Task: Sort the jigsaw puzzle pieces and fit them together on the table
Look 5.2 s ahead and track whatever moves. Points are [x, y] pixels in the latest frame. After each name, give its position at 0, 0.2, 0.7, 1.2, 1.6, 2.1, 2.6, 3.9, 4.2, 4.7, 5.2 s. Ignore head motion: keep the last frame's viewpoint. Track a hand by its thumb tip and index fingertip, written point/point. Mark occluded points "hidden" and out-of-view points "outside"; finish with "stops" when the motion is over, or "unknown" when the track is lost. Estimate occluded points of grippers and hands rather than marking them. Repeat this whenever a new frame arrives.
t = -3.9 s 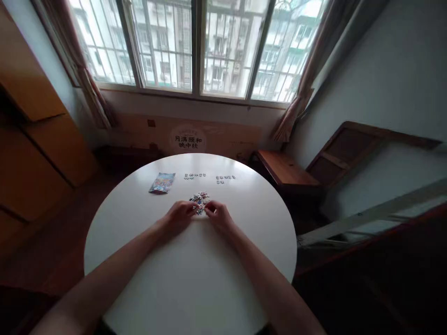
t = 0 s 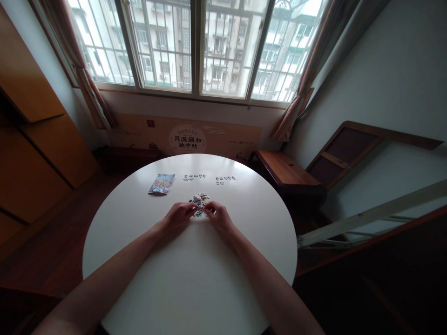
small reddish jigsaw piece: [205, 208] [205, 208] [204, 208] [211, 202] [225, 198] [226, 199] hidden [227, 184] stops
right hand: [205, 210]/[204, 211] [205, 210]/[204, 211] [206, 210]/[204, 211] [213, 204]/[212, 205] [228, 200]/[229, 203] [228, 201]/[227, 199] [223, 200]/[229, 193] [223, 189]/[225, 185] [223, 189]/[226, 182] [224, 189]/[226, 181] [220, 198]/[217, 194]

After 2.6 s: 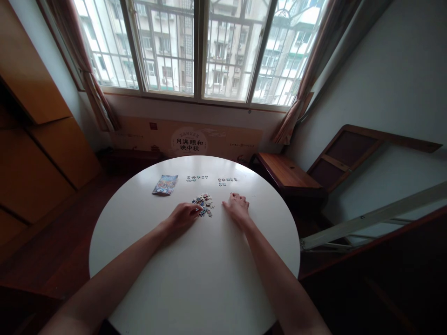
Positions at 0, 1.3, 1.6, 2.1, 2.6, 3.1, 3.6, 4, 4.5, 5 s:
small pale jigsaw piece: hidden hidden hidden hidden hidden hidden [212, 207] [213, 207] [204, 208] [203, 209]
right hand: [224, 202]/[230, 195] [224, 191]/[227, 186] [224, 191]/[228, 184] [225, 191]/[228, 183] [221, 200]/[219, 196] [213, 206]/[210, 204] [213, 208]/[212, 208] [213, 208]/[213, 208] [203, 210]/[204, 210] [203, 210]/[201, 212]

